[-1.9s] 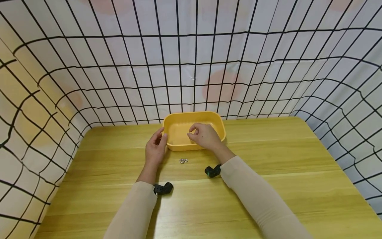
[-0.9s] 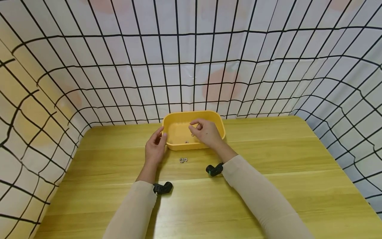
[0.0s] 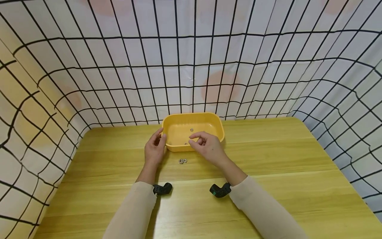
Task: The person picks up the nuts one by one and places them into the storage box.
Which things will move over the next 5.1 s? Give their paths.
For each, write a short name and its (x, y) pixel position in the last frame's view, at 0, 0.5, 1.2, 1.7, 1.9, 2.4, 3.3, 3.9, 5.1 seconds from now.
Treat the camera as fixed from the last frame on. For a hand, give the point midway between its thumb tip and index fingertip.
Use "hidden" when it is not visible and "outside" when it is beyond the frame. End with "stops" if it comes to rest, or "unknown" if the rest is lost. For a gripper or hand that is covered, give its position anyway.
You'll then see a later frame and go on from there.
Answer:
small silver hex nut: (186, 161) (186, 161) (186, 161) (186, 161) (186, 161) (186, 162) (188, 164) (192, 159) (198, 141)
right hand: (192, 140) (195, 156) (190, 161) (187, 162) (187, 162) (188, 163) (189, 165) (193, 160) (200, 143)

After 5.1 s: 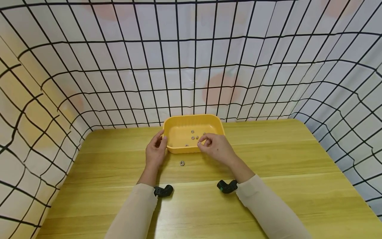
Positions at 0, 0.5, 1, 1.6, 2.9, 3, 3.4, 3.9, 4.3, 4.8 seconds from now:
small silver hex nut: (199, 143) (198, 137) (195, 134) (191, 131) (192, 141) stops
right hand: (201, 145) (201, 139) (198, 136) (193, 132) (192, 132) (192, 132) (191, 130) (190, 133) (188, 143) (188, 159)

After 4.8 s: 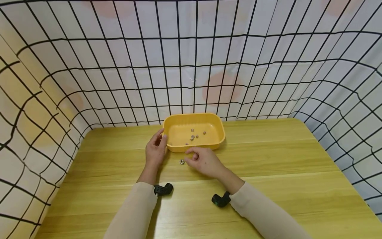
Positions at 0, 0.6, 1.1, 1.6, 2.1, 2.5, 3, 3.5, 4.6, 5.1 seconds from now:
larger silver hex nut: (182, 162) (182, 162) (182, 162) (181, 162) (182, 162) (182, 163) (182, 165) (184, 165) (194, 155) (199, 143)
right hand: (188, 157) (188, 163) (185, 164) (184, 163) (184, 164) (184, 164) (184, 166) (186, 167) (196, 156) (201, 145)

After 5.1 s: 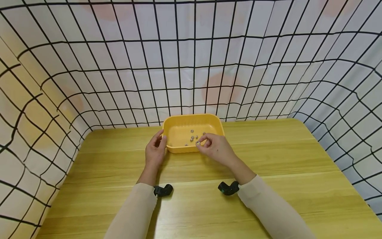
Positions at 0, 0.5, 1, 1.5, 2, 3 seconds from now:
larger silver hex nut: (198, 144) (199, 136) (196, 132) (195, 129) (196, 130) (201, 132)
right hand: (201, 146) (201, 138) (198, 134) (197, 130) (198, 130) (202, 120)

